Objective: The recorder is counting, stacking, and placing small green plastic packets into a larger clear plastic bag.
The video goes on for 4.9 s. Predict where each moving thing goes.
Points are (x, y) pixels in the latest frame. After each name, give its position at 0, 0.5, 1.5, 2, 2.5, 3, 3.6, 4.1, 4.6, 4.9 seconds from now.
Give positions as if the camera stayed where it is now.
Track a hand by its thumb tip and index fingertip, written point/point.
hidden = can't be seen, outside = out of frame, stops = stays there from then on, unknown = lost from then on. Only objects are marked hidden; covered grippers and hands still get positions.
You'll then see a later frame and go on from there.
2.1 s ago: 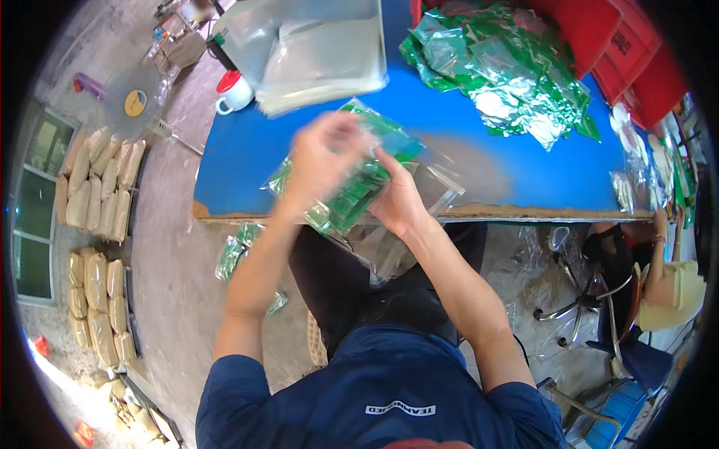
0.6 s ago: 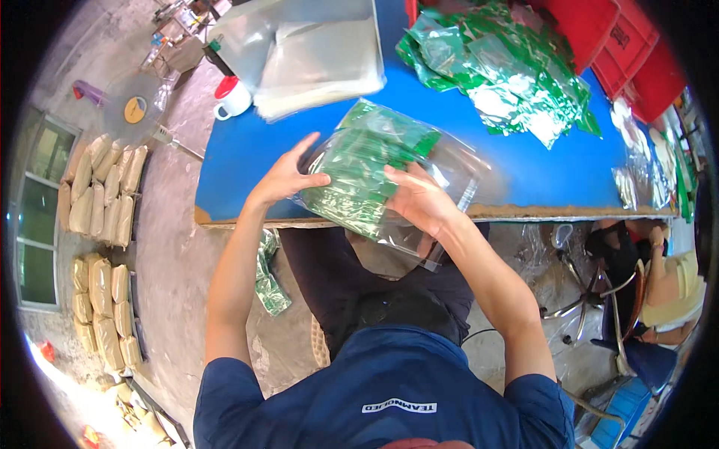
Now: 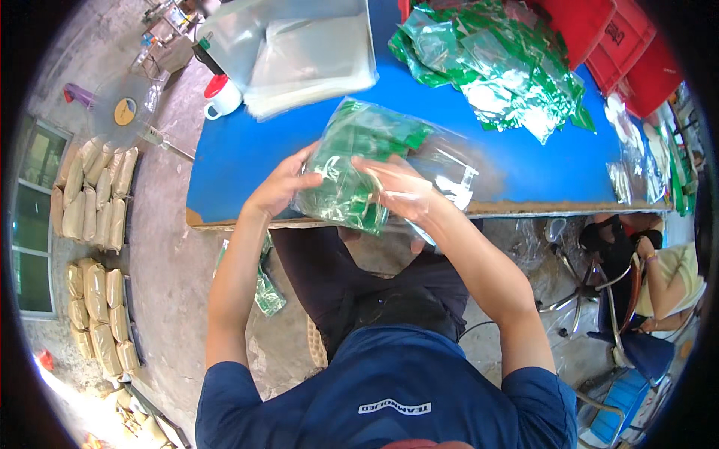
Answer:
large clear plastic bag of green packets: (376, 171) (383, 173) (386, 169) (382, 172) (353, 179) (349, 177) (363, 168) (353, 183) (340, 176) (339, 175)
left hand: (324, 177)/(328, 143) (341, 180)/(325, 140) (361, 125)/(356, 111) (327, 177)/(323, 145) (315, 184)/(314, 150) (308, 174)/(308, 124) (377, 168)/(376, 126) (372, 210)/(371, 159) (356, 202)/(354, 154) (357, 203)/(354, 154)
right hand: (355, 154)/(350, 165) (410, 169)/(393, 178) (423, 119)/(414, 127) (414, 198)/(408, 206) (361, 178)/(358, 184) (341, 219)/(327, 219) (401, 288)/(381, 278) (446, 57)/(472, 27) (420, 45)/(422, 36) (485, 60)/(510, 58)

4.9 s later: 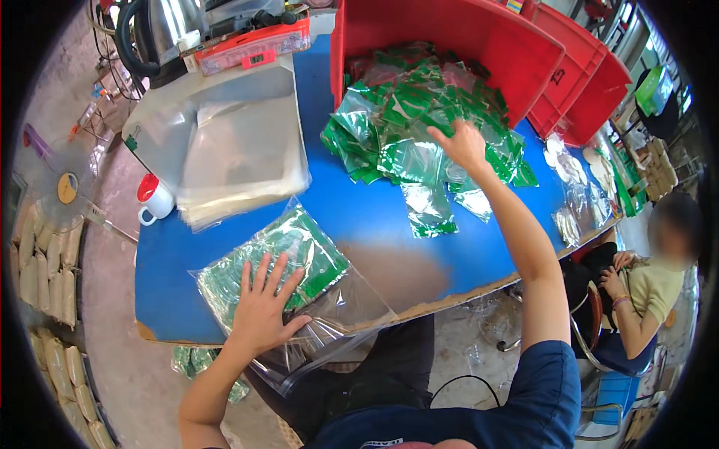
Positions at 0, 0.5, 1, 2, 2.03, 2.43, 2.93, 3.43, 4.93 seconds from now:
large clear plastic bag of green packets: (286, 286) (279, 283) (236, 279) stops
stack of small green packets: hidden hidden hidden (330, 334) (334, 338) (352, 325) (362, 329) (353, 324) (339, 324)
small green and clear packet: hidden hidden hidden (384, 278) (382, 279) (411, 287) (391, 308) hidden hidden
small green and clear packet: hidden hidden (460, 233) (460, 233) (460, 233) (460, 233) (460, 233) (444, 242) hidden
left hand: (309, 319)/(299, 270) (293, 311)/(289, 265) (261, 302)/(257, 275) (341, 347)/(339, 332) (343, 349)/(339, 332) (359, 336)/(361, 322) (356, 337)/(357, 326) (358, 342)/(353, 325) (347, 350)/(339, 326)
right hand: (425, 138)/(451, 129) (379, 190)/(414, 156) (362, 267)/(376, 235) (393, 316)/(394, 289) (392, 317)/(391, 290) (400, 317)/(393, 292) (415, 319)/(412, 314) (421, 276)/(432, 253) (390, 278)/(390, 249)

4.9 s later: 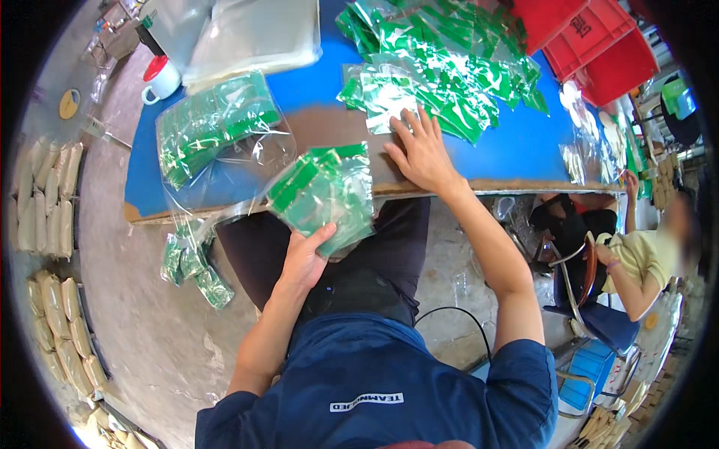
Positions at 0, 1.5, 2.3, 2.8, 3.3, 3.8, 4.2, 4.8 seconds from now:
stack of small green packets: (326, 196) (312, 219) (281, 218) (333, 204) (351, 220) (307, 213) (308, 217) (309, 210)
small green and clear packet: (390, 112) (350, 125) hidden hidden hidden hidden hidden hidden
small green and clear packet: (362, 86) (362, 86) (347, 108) (393, 139) hidden hidden hidden hidden
small green and clear packet: hidden hidden hidden hidden hidden (350, 151) (345, 189) hidden
small bunch of green packets: hidden hidden hidden (447, 107) (447, 107) (389, 122) (378, 133) (366, 134)
left hand: (330, 225)/(326, 202) (322, 244)/(314, 219) (287, 254)/(289, 220) (323, 221)/(330, 207) (352, 247)/(351, 218) (308, 240)/(312, 214) (303, 243)/(314, 220) (310, 236)/(307, 214)
right hand: (385, 153)/(388, 125) (371, 182)/(364, 138) (314, 152)/(334, 114) (414, 176)/(394, 159) (351, 154)/(357, 123) (362, 194)/(364, 159) (371, 227)/(352, 214) (373, 167)/(377, 138)

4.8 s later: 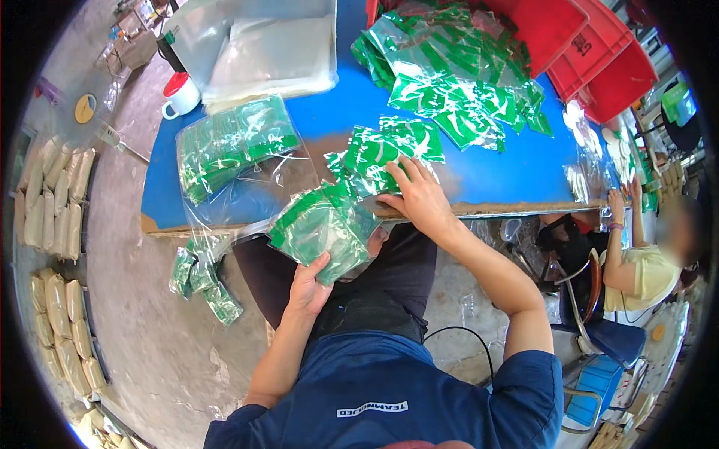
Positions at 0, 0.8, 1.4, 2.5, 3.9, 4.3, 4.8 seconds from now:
small bunch of green packets: (382, 159) (418, 166) (400, 190) hidden hidden hidden hidden
small green and clear packet: (413, 138) (413, 138) (413, 138) (413, 138) (404, 196) hidden hidden
small green and clear packet: hidden hidden hidden hidden (421, 95) (428, 99) (375, 162)
left hand: (327, 256)/(323, 234) (333, 250)/(333, 231) (329, 258)/(339, 237) (328, 253)/(335, 235) (319, 275)/(336, 246) (327, 262)/(337, 238) (313, 272)/(318, 243)
right hand: (387, 191)/(392, 163) (445, 183)/(432, 197) (417, 219)/(407, 219) (387, 217)/(390, 184) (402, 216)/(400, 207) (412, 121)/(433, 94) (377, 232)/(374, 187)

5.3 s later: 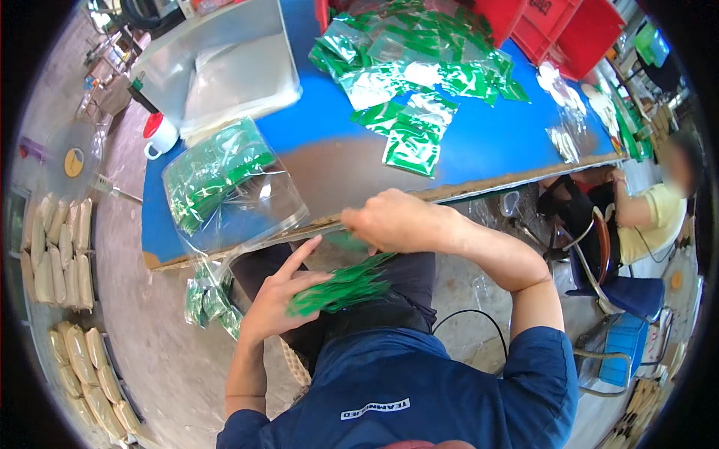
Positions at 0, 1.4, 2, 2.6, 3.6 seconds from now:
stack of small green packets: (340, 287) (305, 244) (314, 233) (305, 233) (276, 258)
small green and clear packet: (412, 150) (340, 187) hidden hidden hidden
small green and clear packet: (431, 112) (431, 112) (336, 210) hidden hidden
small green and clear packet: hidden (361, 90) (361, 90) (336, 177) hidden
small green and clear packet: hidden hidden hidden (372, 89) (340, 188)
left hand: (320, 310)/(326, 276) (302, 278)/(314, 252) (319, 265)/(318, 242) (311, 264)/(308, 242) (271, 292)/(270, 264)
right hand: (357, 238)/(356, 228) (356, 209)/(354, 211) (344, 153)/(352, 147) (345, 114)/(351, 95) (357, 214)/(338, 194)

